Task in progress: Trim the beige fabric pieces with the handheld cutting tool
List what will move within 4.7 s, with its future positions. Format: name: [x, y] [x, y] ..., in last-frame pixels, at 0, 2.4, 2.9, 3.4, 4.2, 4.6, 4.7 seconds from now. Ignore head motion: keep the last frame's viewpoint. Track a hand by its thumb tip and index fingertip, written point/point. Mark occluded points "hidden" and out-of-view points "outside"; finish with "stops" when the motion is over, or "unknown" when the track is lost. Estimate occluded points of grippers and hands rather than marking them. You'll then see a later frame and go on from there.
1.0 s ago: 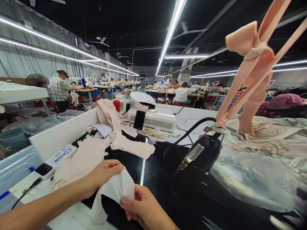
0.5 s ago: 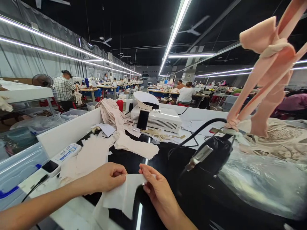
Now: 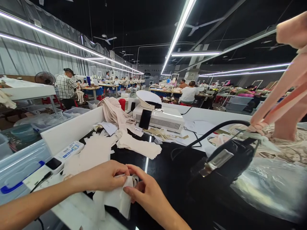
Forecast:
beige fabric piece: [115, 198] [137, 206] [135, 207] [125, 210] [122, 209] [119, 206] [119, 205]
black handheld cutting tool: [225, 163] [225, 163] [209, 165] [196, 158] [194, 159] [196, 157] [197, 157]
left hand: [126, 182]/[120, 183] [153, 223]/[150, 223] [162, 226]/[160, 218] outside/[162, 219] [164, 229]/[161, 218] [161, 225]/[161, 214] [160, 225]/[161, 214]

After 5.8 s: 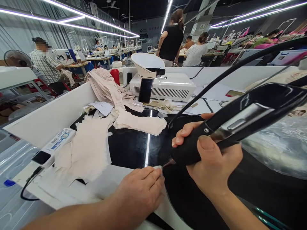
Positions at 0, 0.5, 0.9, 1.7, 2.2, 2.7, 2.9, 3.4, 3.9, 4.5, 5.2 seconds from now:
beige fabric piece: [122, 177] [123, 177] [123, 178] [123, 178] [123, 178] [142, 169] [128, 157] stops
black handheld cutting tool: [235, 123] [231, 125] [232, 125] [225, 126] [224, 126] [239, 124] [248, 131] [245, 136] [238, 138] [250, 143] [241, 154]
left hand: [164, 187]/[163, 177] [167, 185]/[165, 176] [166, 190]/[166, 176] [167, 190]/[165, 177] [169, 191]/[166, 176] [147, 162]/[149, 156] [161, 181]/[160, 175] [164, 191]/[162, 177] [163, 190]/[164, 176] [163, 187]/[162, 177] [156, 182]/[156, 174]
right hand: [193, 131]/[199, 128] [193, 131]/[200, 120] [191, 129]/[200, 120] [188, 134]/[194, 121] [182, 130]/[194, 122] [193, 130]/[199, 125] [198, 137]/[206, 126] [200, 140]/[208, 127] [195, 140]/[204, 128] [201, 147]/[208, 134] [205, 150]/[212, 134]

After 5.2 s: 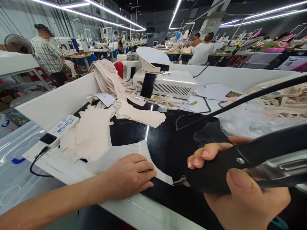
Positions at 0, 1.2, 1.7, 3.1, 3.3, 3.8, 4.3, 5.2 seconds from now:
beige fabric piece: [130, 153] [129, 154] [129, 153] [142, 159] [144, 172] [138, 175] [136, 176] [135, 175]
black handheld cutting tool: [254, 163] [230, 147] [236, 150] [262, 129] [253, 131] [222, 130] [215, 129] [213, 128]
left hand: [156, 184]/[156, 174] [156, 185]/[156, 176] [156, 183]/[156, 176] [137, 164]/[141, 168] [139, 173]/[143, 179] [153, 176]/[161, 159] [150, 176]/[158, 157] [147, 174]/[154, 162]
right hand: [224, 160]/[231, 140] [204, 138]/[215, 127] [209, 143]/[216, 130] [213, 126]/[228, 122] [211, 128]/[216, 125] [188, 130]/[195, 131] [183, 131]/[191, 130] [183, 128]/[188, 127]

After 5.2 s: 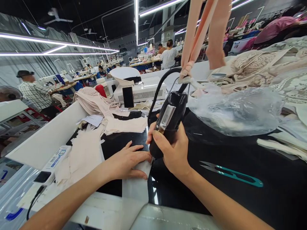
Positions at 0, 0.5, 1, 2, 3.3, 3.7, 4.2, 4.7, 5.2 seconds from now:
beige fabric piece: [136, 187] [136, 187] [136, 187] [140, 172] [138, 181] stops
black handheld cutting tool: [168, 121] [168, 125] [170, 128] [172, 121] [170, 130] [156, 117] [154, 118] [156, 121] [165, 122]
left hand: [147, 181]/[150, 166] [147, 180]/[154, 162] [148, 182]/[154, 161] [135, 177]/[141, 179] [138, 163]/[144, 163] [138, 163]/[146, 163] [139, 162]/[146, 163] [138, 163]/[145, 163] [139, 162]/[144, 164]
right hand: [147, 128]/[155, 126] [146, 134]/[153, 131] [146, 139]/[151, 131] [141, 133]/[153, 127] [152, 127]/[165, 115] [139, 119]/[151, 108] [135, 120]/[148, 111] [138, 123]/[152, 114] [145, 124]/[157, 114]

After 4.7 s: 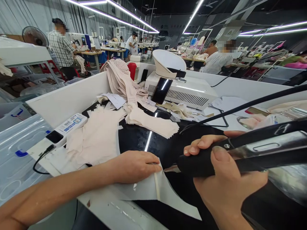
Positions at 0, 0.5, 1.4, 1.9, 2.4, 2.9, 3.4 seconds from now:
beige fabric piece: [145, 187] [145, 187] [151, 191] [152, 192] [150, 183] [146, 172] [148, 173]
black handheld cutting tool: [245, 151] [268, 163] [291, 162] outside hidden hidden hidden
left hand: [152, 167]/[158, 170] [153, 167]/[157, 171] [155, 180]/[158, 182] [153, 181]/[158, 184] [163, 191]/[167, 192] [156, 190]/[160, 194] [162, 196]/[168, 197]
right hand: [203, 138]/[226, 134] [214, 143]/[238, 138] [212, 145]/[231, 143] [223, 157]/[236, 150] [256, 186]/[294, 183] [245, 192]/[266, 174] [242, 176]/[264, 170]

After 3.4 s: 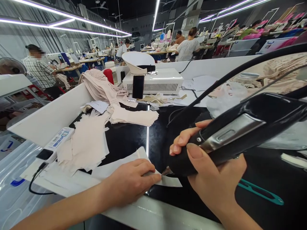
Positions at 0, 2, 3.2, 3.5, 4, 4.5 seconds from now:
beige fabric piece: [134, 162] [140, 152] [131, 117] [134, 117] stops
black handheld cutting tool: [235, 135] [266, 103] stops
beige fabric piece: [86, 142] [86, 142] [86, 142] [86, 142] [83, 150] [115, 159]
left hand: [153, 178]/[160, 179] [144, 119]/[146, 118] [112, 116]/[108, 113] [101, 126]/[98, 123] [103, 125]/[103, 125] [120, 147]/[114, 145]

